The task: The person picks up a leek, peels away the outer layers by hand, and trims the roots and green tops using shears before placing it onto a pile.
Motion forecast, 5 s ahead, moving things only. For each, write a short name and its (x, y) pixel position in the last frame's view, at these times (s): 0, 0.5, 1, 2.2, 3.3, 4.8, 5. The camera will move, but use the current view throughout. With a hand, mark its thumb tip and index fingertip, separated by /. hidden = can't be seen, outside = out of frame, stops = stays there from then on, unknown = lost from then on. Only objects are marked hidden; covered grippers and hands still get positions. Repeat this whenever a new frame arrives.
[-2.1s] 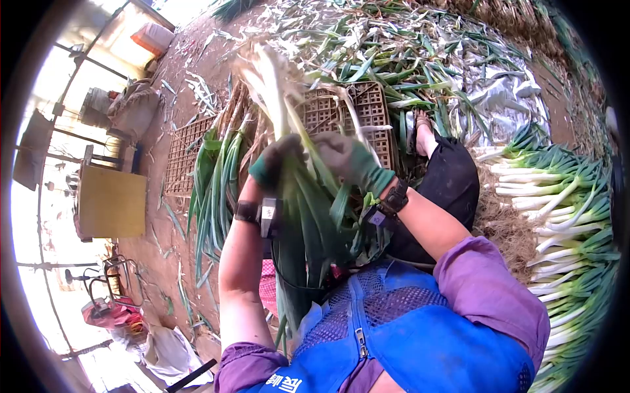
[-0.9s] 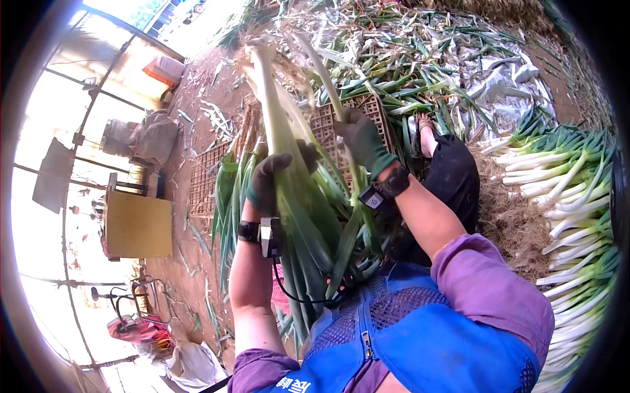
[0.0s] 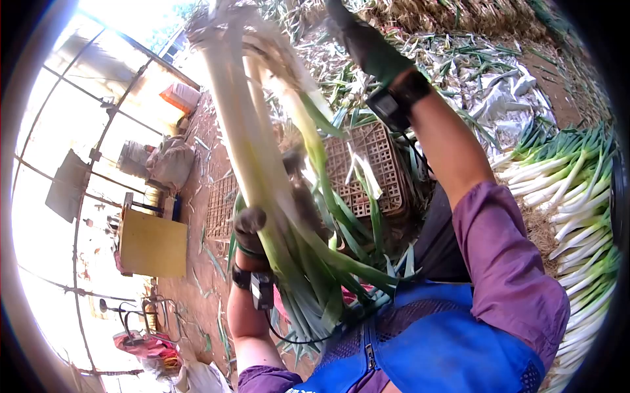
bunch of peeled leeks: (271, 201) (289, 193) (333, 200) (330, 202) (105, 171) (293, 210) (363, 238)
stripped outer leek leaves: (310, 133) (372, 102) (480, 46) (404, 85) (327, 23) hidden hidden
left hand: (259, 218)/(294, 161) (285, 215)/(323, 173) (326, 240)/(353, 205) (326, 237)/(347, 219) (70, 156)/(69, 144) (296, 231)/(305, 230) (340, 270)/(363, 256)
right hand: (318, 46)/(314, 38) (332, 48)/(326, 43) (476, 10)/(476, 4) (368, 9)/(361, 19) (322, 69)/(325, 56) (324, 175)/(287, 174) (381, 196)/(362, 200)

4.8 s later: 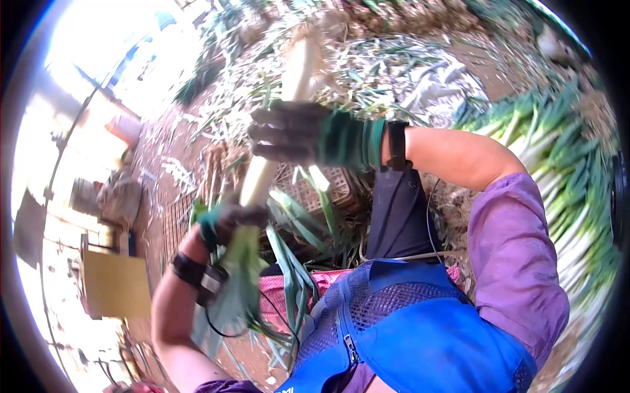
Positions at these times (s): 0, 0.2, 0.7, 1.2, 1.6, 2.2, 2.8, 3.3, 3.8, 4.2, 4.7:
bunch of peeled leeks: (256, 187) (323, 194) (398, 180) (582, 157) (562, 190) (557, 182) hidden hidden hidden hidden hidden
slender leeks with curved stem: hidden hidden hidden hidden hidden hidden (265, 212) (258, 222) (255, 213) stops
left hand: (260, 207)/(268, 207) (308, 231)/(326, 221) (353, 221)/(363, 197) (333, 89)/(335, 77) (331, 148)/(329, 144) (307, 212)/(300, 211) (286, 210)/(265, 206) (266, 226)/(265, 225) (197, 214)/(184, 217) (206, 217)/(202, 218) (198, 246)/(201, 244)
right hand: (280, 149)/(250, 146) (331, 157)/(317, 154) (402, 164)/(409, 158) (577, 163)/(588, 165) (548, 195)/(558, 206) (546, 187)/(562, 199) (363, 180)/(360, 167) (309, 197)/(307, 191) (276, 211)/(277, 211) (252, 208)/(252, 210) (251, 206)/(251, 209)

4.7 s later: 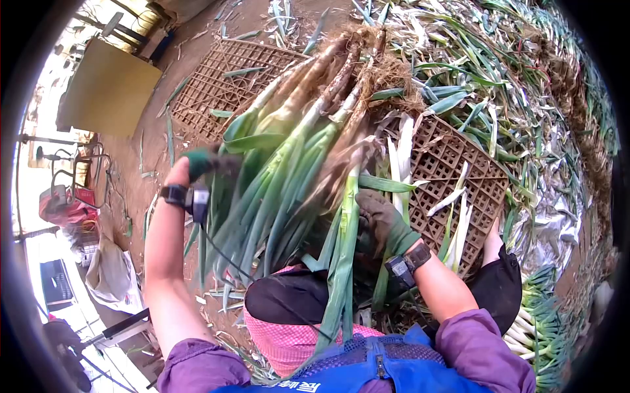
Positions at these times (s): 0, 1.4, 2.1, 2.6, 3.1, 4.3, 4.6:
air nozzle tool with hose: hidden hidden hidden hidden (415, 321) (453, 286) (460, 313)
bunch of unpeeled leeks: (281, 147) (356, 171) (337, 161) stops
slender leeks with curved stem: (348, 201) (411, 255) (339, 392) (357, 356) hidden (394, 352) (403, 351)
left hand: (227, 161)/(234, 153) (358, 213)/(337, 180) outside/(339, 375) (365, 363)/(351, 343) unknown
right hand: (363, 197)/(356, 195) (413, 248)/(404, 240) (425, 303)/(425, 291) (398, 333)/(390, 333) (411, 322)/(409, 318) (432, 298)/(465, 283) (444, 331)/(449, 315)

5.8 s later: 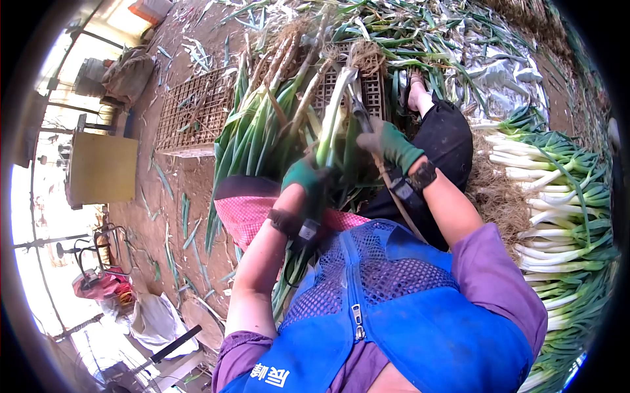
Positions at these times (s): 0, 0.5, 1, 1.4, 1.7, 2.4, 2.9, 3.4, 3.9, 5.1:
air nozzle tool with hose: (362, 118) (367, 141) (369, 142) (376, 144) (374, 144) (377, 146) (376, 150) (364, 175) (353, 137) (369, 146)
single leek: (294, 133) (294, 133) (294, 133) (289, 145) (291, 142) (136, 96) (187, 82) (312, 133) (319, 141) (325, 145)
left hand: (330, 171)/(325, 158) (303, 145)/(305, 152) (290, 140)/(283, 140) (290, 149)/(285, 146) (297, 151)/(273, 146) (129, 99)/(137, 85) (200, 97)/(191, 96) (314, 132)/(311, 138) (320, 150)/(316, 146) (328, 155)/(330, 153)
right hand: (362, 137)/(367, 127) (370, 168)/(371, 151) (370, 165)/(374, 150) (373, 165)/(378, 155) (372, 165)/(378, 154) (374, 168)/(380, 159) (372, 170)/(379, 164) (378, 210)/(371, 184) (358, 160)/(361, 147) (374, 172)/(373, 159)

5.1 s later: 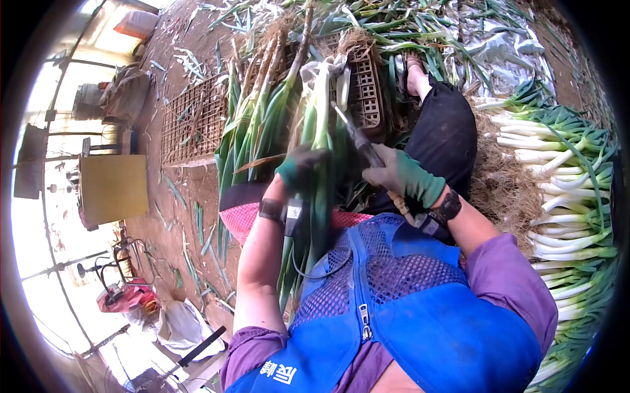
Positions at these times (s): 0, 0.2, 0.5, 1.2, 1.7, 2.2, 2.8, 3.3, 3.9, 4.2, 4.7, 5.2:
air nozzle tool with hose: (363, 145) (366, 180) (367, 185) (349, 105) (374, 130) (375, 127) (367, 143) (346, 175) (329, 139) (311, 115) (334, 116) (380, 123)
single leek: (320, 147) (316, 151) (319, 152) (322, 162) (311, 150) (311, 150) hidden hidden hidden hidden hidden hidden
single leek: (282, 93) (282, 93) (282, 93) (282, 93) (272, 87) (267, 79) (291, 151) (296, 143) (291, 161) (291, 166) (295, 179) (301, 167)
left hand: (323, 159)/(325, 156) (328, 164)/(329, 157) (330, 150)/(334, 149) (337, 161)/(333, 158) (278, 107)/(272, 104) (275, 95)/(261, 96) (296, 170)/(287, 162) (308, 156)/(290, 136) (291, 175)/(295, 163) (292, 184)/(295, 171) (293, 198)/(301, 188) (268, 128)/(252, 117)
right hand: (370, 173)/(369, 158) (380, 214)/(373, 188) (379, 219)/(378, 195) (348, 120)/(357, 115) (372, 149)/(378, 139) (369, 141)/(378, 130) (369, 170)/(367, 158) (356, 201)/(358, 189) (332, 158)/(343, 154) (314, 127)/(324, 132) (334, 132)/(341, 132) (371, 135)/(377, 125)

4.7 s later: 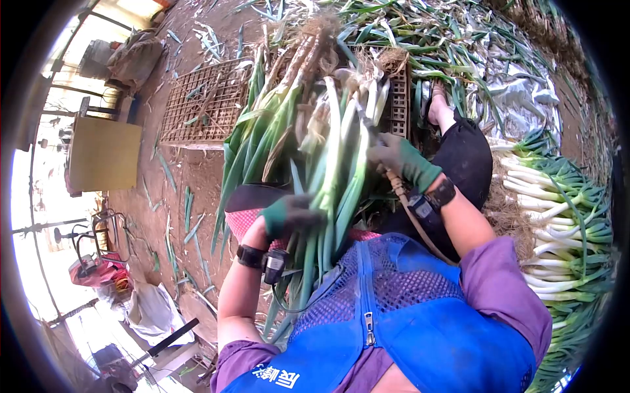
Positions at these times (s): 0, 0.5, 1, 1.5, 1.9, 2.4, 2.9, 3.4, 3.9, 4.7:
air nozzle tool with hose: (373, 135) (411, 150) (410, 149) (399, 163) (384, 190) (376, 130) (380, 127) (368, 125) (372, 155) (396, 153)
single leek: (324, 192) (325, 178) (325, 178) (325, 178) hidden hidden hidden hidden hidden hidden
single leek: hidden (278, 102) (256, 110) (323, 123) (342, 138) (345, 140) (337, 151) (338, 158) (333, 155) (333, 155)
single leek: hidden hidden hidden hidden hidden hidden hidden hidden (279, 105) (287, 81)
left hand: (322, 212)/(326, 202) (291, 128)/(276, 112) (265, 134)/(249, 117) (337, 141)/(322, 120) (336, 136)/(332, 142) (342, 135)/(338, 146) (323, 159)/(328, 155) (326, 162)/(323, 165) (281, 114)/(269, 103) (291, 98)/(286, 90)
right hand: (371, 152)/(375, 152) (401, 160)/(406, 151) (402, 165)/(405, 160) (396, 188)/(394, 180) (391, 222)/(388, 203) (374, 153)/(378, 152) (376, 149)/(379, 148) (371, 145)/(371, 134) (378, 180)/(377, 157) (390, 172)/(386, 163)

